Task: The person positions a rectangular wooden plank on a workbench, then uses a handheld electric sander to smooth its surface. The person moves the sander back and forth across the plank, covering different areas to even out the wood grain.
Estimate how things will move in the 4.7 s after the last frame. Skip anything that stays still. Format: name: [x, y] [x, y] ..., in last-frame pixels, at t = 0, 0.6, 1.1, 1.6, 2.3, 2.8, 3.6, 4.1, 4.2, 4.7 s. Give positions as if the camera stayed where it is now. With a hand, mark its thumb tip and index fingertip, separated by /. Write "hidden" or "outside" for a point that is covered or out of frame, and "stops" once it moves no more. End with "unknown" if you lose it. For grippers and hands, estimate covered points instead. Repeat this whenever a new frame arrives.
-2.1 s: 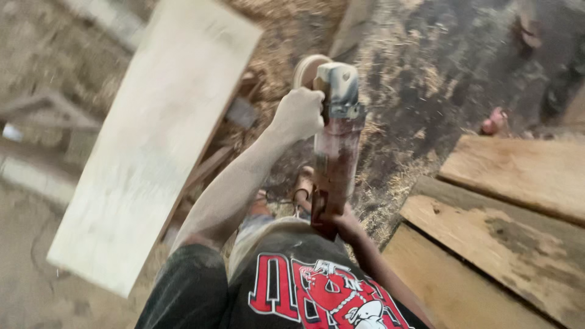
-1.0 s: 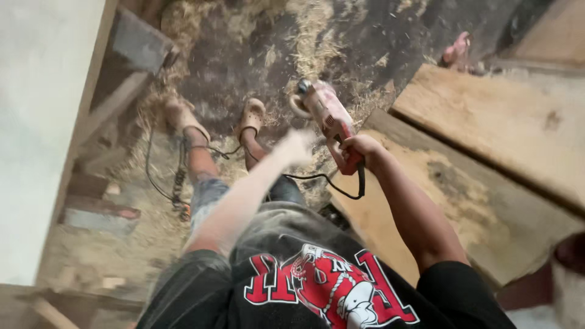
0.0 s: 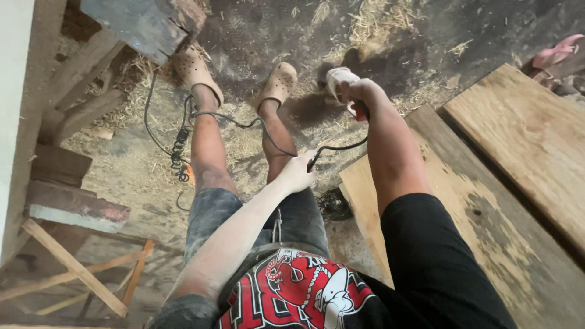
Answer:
red corded electric sander: [344, 87] [342, 75] [344, 70] [330, 49] [310, 18] stops
smooth whitish wooden plank: [11, 91] [11, 91] [11, 91] [11, 91] [11, 91] [133, 17] outside outside outside hidden
left hand: [315, 171]/[317, 153] [321, 123]/[320, 111] [321, 95]/[323, 87] [311, 42]/[312, 34] [289, 68]/[284, 55] [182, 64]/[196, 47] outside outside [145, 8]/[159, 7] [172, 59]/[180, 61]
right hand: [342, 99]/[350, 101] [343, 46]/[351, 46] [332, 6]/[341, 8] unknown

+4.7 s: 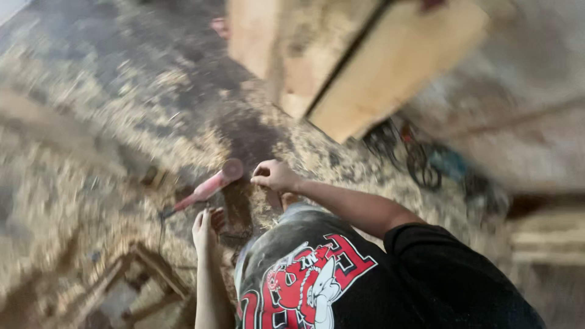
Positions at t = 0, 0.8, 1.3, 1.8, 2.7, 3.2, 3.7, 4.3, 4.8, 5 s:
yellowish wooden plank with a brown stripe: [398, 64] [398, 64] [327, 29] outside outside outside outside outside [340, 22] [298, 89]
left hand: [207, 212]/[215, 208] [264, 149]/[268, 153] [263, 130]/[265, 133] [272, 64]/[269, 63] outside unknown
right hand: [252, 181]/[253, 180] [321, 85]/[324, 78] [317, 38]/[330, 12] [309, 41]/[318, 20] [306, 46]/[313, 29] [304, 51]/[313, 33] [314, 57]/[309, 62] [323, 61]/[311, 66] [323, 62]/[309, 71] [317, 77]/[307, 86]

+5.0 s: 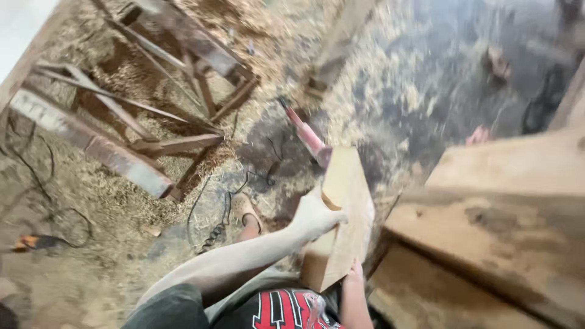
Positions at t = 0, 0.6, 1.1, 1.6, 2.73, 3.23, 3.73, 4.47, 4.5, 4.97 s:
yellowish wooden plank with a brown stripe: [346, 215] [201, 192] [224, 188] [233, 200] [250, 216] [213, 185] [180, 209] [178, 216] [178, 219] [180, 203]
left hand: [346, 215]/[336, 190] [142, 267]/[126, 247] [147, 292]/[150, 288] [257, 236]/[224, 228] outside [207, 246]/[182, 235] [152, 198]/[140, 211] [159, 197]/[160, 202] [161, 196]/[161, 202] [168, 192]/[150, 201]
right hand: [352, 238]/[338, 234] [277, 150]/[278, 160] [262, 176]/[263, 181] [276, 193]/[266, 167] [296, 173]/[293, 184] [250, 129]/[255, 137] [262, 160]/[264, 170] [257, 170]/[258, 177] [257, 171]/[259, 178] [253, 174]/[259, 184]

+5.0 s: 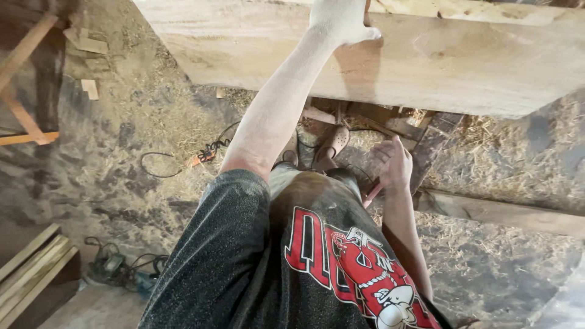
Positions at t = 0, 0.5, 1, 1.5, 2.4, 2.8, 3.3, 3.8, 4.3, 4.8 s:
yellowish wooden plank with a brown stripe: [361, 55] [363, 56] [380, 145] [377, 209] [401, 229] [402, 214] [369, 186] [344, 186] [342, 186] [336, 180]
left hand: [378, 35]/[361, 3] [385, 43]/outside [348, 164]/[363, 140] [355, 277]/[369, 239] [422, 293]/[444, 260] [396, 279]/[437, 247] [376, 246]/[395, 211] [282, 200]/[276, 170] [216, 182]/[198, 159] [169, 178]/[158, 188]
right hand: [398, 137]/[386, 144] [404, 144]/[394, 148] [434, 170]/[402, 154] [423, 253]/[396, 225] [431, 288]/[441, 254] [438, 247]/[418, 218] [427, 221]/[404, 196] [354, 229]/[374, 210] [351, 226]/[369, 210] [350, 224]/[367, 210]

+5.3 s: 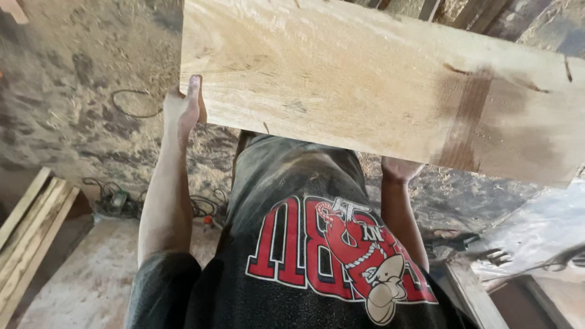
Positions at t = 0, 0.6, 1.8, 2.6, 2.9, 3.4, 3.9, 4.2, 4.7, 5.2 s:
yellowish wooden plank with a brown stripe: [375, 87] [385, 70] [397, 34] [356, 50] [357, 51] [356, 40] [357, 44] [340, 50] [344, 84] [338, 82]
left hand: [195, 80]/[193, 87] [187, 41]/[161, 19] outside [288, 58]/[267, 24] [243, 16]/outside [307, 46]/[280, 9] [312, 40]/[283, 8] [297, 66]/[276, 27] [278, 99]/[283, 106] [260, 94]/[272, 95]
right hand: [431, 144]/[421, 123] [471, 135]/[450, 107] [406, 99]/[387, 74] [420, 72]/[465, 71] [384, 62]/[434, 52] [385, 59]/[437, 41] [385, 59]/[435, 43] [361, 104]/[392, 89] [389, 139]/[376, 119] [372, 136]/[360, 124]

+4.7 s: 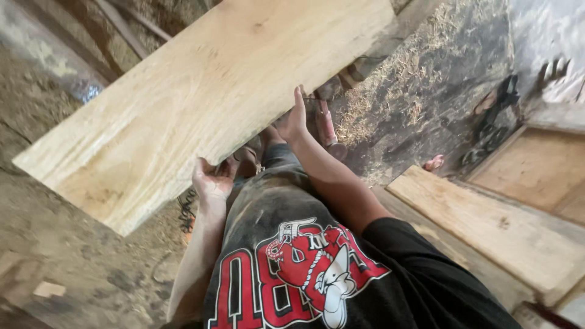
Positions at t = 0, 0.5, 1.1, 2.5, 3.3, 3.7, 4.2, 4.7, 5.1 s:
yellowish wooden plank with a brown stripe: [224, 96] [224, 97] [226, 98] [134, 16] [169, 26] [203, 68] [200, 70] [210, 64] [223, 60]
left hand: [197, 156]/[209, 155] [186, 165]/[200, 154] [181, 170]/[203, 161] outside [149, 49]/[91, 25] [164, 77]/[116, 70] [188, 73]/[143, 39] [183, 101]/[143, 89] [97, 140]/[70, 154]
right hand: [300, 89]/[280, 85] [292, 100]/[279, 100] [295, 101]/[287, 99] [202, 41]/outside [229, 14]/[207, 12] [261, 84]/[239, 87] [277, 104]/[250, 110] [276, 50]/[291, 18] [299, 40]/[310, 11]

